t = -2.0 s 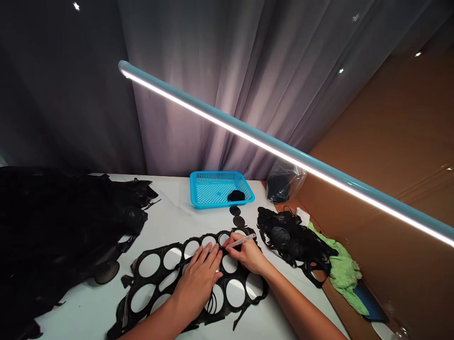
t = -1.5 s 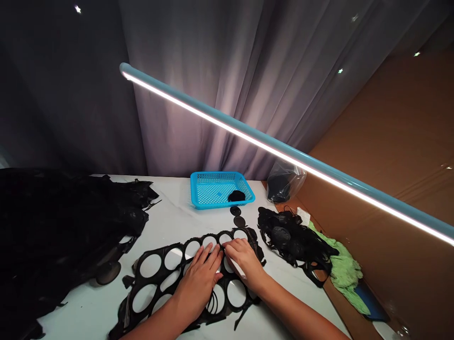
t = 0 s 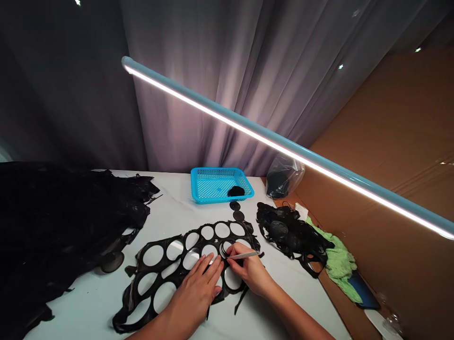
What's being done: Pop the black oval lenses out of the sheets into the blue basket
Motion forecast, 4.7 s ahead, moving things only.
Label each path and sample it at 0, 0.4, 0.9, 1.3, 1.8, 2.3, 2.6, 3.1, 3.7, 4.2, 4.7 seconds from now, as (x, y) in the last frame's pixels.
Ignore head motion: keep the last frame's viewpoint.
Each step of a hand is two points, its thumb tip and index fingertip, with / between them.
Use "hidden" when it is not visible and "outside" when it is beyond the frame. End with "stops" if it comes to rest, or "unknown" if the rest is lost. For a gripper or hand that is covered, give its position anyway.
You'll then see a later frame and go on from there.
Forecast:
white pen-like tool: (243, 255) (255, 226) (264, 254) (253, 285) (245, 322) (259, 246) (233, 283) (229, 302) (258, 233) (226, 260) (218, 296)
left hand: (218, 283)/(227, 264) (216, 282)/(226, 265) (219, 306)/(234, 290) (217, 307)/(234, 291) (215, 306)/(231, 292) (202, 315)/(217, 295) (193, 324)/(212, 302) (193, 323)/(212, 303) (196, 307)/(208, 288) (198, 295)/(208, 272) (198, 294)/(208, 272)
right hand: (231, 259)/(233, 265) (252, 226)/(249, 230) (244, 258)/(250, 263) (237, 288)/(243, 295) (241, 287)/(234, 287) (237, 252)/(244, 257) (216, 294)/(223, 298) (217, 301)/(216, 309) (238, 236)/(243, 241) (213, 268)/(219, 272) (211, 275)/(207, 278)

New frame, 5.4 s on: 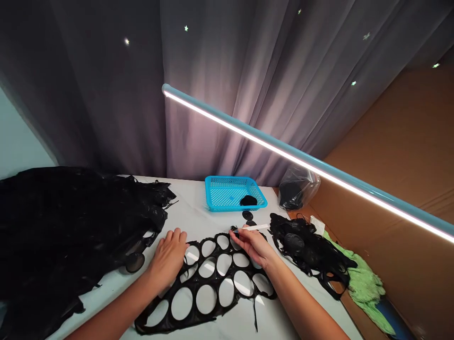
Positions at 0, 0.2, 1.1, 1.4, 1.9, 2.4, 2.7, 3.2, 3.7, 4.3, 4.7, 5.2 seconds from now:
white pen-like tool: (254, 228) (255, 229) (233, 241) (227, 259) (252, 218) (217, 243) (215, 246) (253, 218) (221, 261) (218, 275) (249, 232) (233, 288)
bunch of thin black rings: (236, 230) (237, 228) hidden hidden (233, 225) (206, 237) (206, 237) (245, 219) (206, 258) (208, 260) (255, 223) (212, 286)
left hand: (187, 243)/(189, 244) (174, 244)/(177, 250) (204, 268)/(218, 253) (202, 268)/(218, 252) (199, 264)/(208, 250) (191, 270)/(202, 254) (191, 272)/(201, 256) (190, 267)/(199, 253) (193, 303)/(203, 283) (188, 303)/(203, 283) (188, 301)/(203, 283) outside/(203, 320)
right hand: (238, 230)/(244, 231) (242, 226)/(246, 227) (223, 247)/(224, 250) (226, 246)/(223, 248) (235, 220)/(241, 224) (204, 251)/(207, 255) (204, 252)/(204, 256) (243, 219)/(244, 223) (206, 273)/(214, 274) (207, 280)/(207, 286) (246, 235)/(244, 239) (210, 301)/(222, 304)

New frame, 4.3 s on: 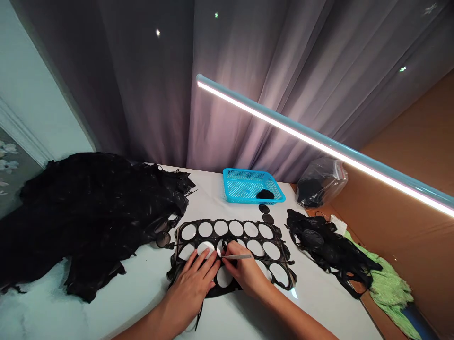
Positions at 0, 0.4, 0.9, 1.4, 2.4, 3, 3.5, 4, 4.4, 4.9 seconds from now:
white pen-like tool: (237, 257) (267, 222) (253, 268) (242, 288) (251, 252) (221, 285) (221, 284) (240, 233) (224, 254) (213, 273)
black sheet with empty round holes: (231, 254) (229, 253) (232, 256) (232, 258) (233, 260) (231, 261) (232, 259) (232, 263) (234, 259) (233, 259)
bunch of thin black rings: (227, 243) (273, 214) (233, 264) (231, 268) (232, 260) (215, 269) (221, 254) (222, 239) (219, 246) (213, 247)
left hand: (209, 277)/(222, 262) (209, 275)/(222, 262) (211, 310)/(224, 293) (207, 307)/(224, 293) (193, 319)/(203, 297) (191, 322)/(203, 298) (188, 320)/(204, 299) (196, 308)/(212, 292) (196, 291)/(206, 273) (196, 293)/(207, 273)
right hand: (226, 260)/(227, 265) (264, 224)/(262, 227) (232, 276)/(242, 280) (229, 288)/(233, 295) (232, 258)/(237, 260) (207, 294)/(208, 298) (223, 266)/(218, 270) (223, 239)/(228, 241) (210, 266)/(215, 269) (208, 271)/(206, 277)

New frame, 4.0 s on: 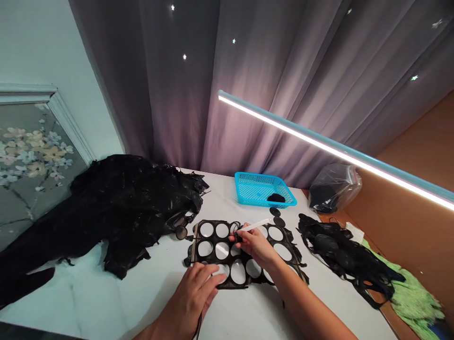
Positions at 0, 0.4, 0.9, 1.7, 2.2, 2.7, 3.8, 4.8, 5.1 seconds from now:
white pen-like tool: (252, 227) (236, 246) (226, 263) (254, 210) (234, 232) (231, 243) (219, 229) (220, 236) (284, 208)
bunch of thin black rings: (236, 231) (232, 239) (226, 240) (239, 218) (231, 225) (231, 224) (217, 224) (220, 217) (263, 205)
left hand: (212, 288)/(227, 276) (211, 277)/(220, 262) (211, 279)/(221, 262) (215, 255)/(224, 242) (215, 258)/(223, 243) (214, 259)/(223, 245) (207, 263)/(211, 251) (206, 261)/(212, 251) (203, 232)/(209, 234)
right hand: (236, 231)/(241, 234) (224, 256)/(229, 259) (221, 261)/(220, 266) (238, 214)/(242, 216) (226, 237)/(225, 240) (233, 231)/(229, 233) (210, 238)/(212, 240) (220, 226)/(218, 230) (262, 207)/(266, 213)

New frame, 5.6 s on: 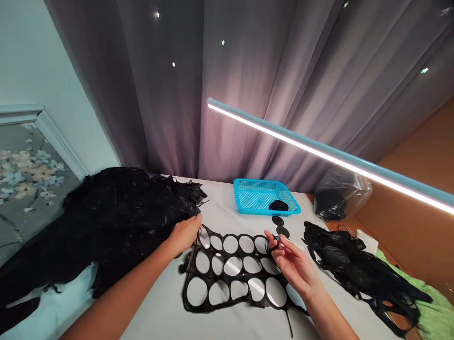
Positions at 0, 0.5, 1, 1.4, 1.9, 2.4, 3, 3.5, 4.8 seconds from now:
white pen-like tool: (292, 245) (220, 252) (214, 259) (214, 275) (237, 241) (228, 263) (275, 254) (301, 241) (310, 244)
bunch of thin black rings: (274, 244) (216, 249) (213, 249) (215, 245) (224, 244) (218, 267) (244, 258) (259, 245) (256, 249)
left hand: (205, 232)/(202, 228) (195, 272)/(201, 271) (192, 295)/(203, 284) (193, 297)/(202, 286) (185, 310)/(197, 294) (181, 322)/(195, 305) (258, 267)/(265, 240) (274, 239)/(271, 243) (266, 245)/(267, 233)
right hand: (279, 240)/(281, 239) (207, 263)/(212, 265) (203, 268)/(203, 271) (213, 256)/(211, 259) (220, 250)/(225, 253) (214, 273)/(223, 272) (260, 269)/(265, 265) (288, 247)/(291, 245) (299, 252)/(299, 253)

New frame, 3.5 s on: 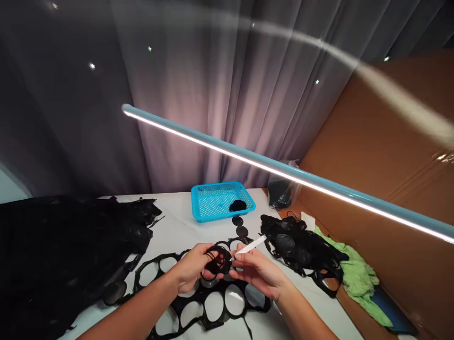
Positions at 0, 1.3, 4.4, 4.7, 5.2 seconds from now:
white pen-like tool: (249, 247) (254, 250) (334, 231) (313, 242) (245, 265)
black sheet with empty round holes: (202, 291) (202, 291) (284, 267) stops
bunch of thin black rings: (219, 260) (214, 266) (234, 188) (231, 201) (231, 201)
left hand: (225, 253)/(225, 257) (218, 261)/(222, 246) (248, 189)/(247, 184) (194, 222)/(194, 216) (99, 260)/(106, 243)
right hand: (236, 258)/(241, 255) (243, 263)/(247, 262) (315, 224)/(315, 228) (288, 236)/(290, 239) (229, 262)/(231, 275)

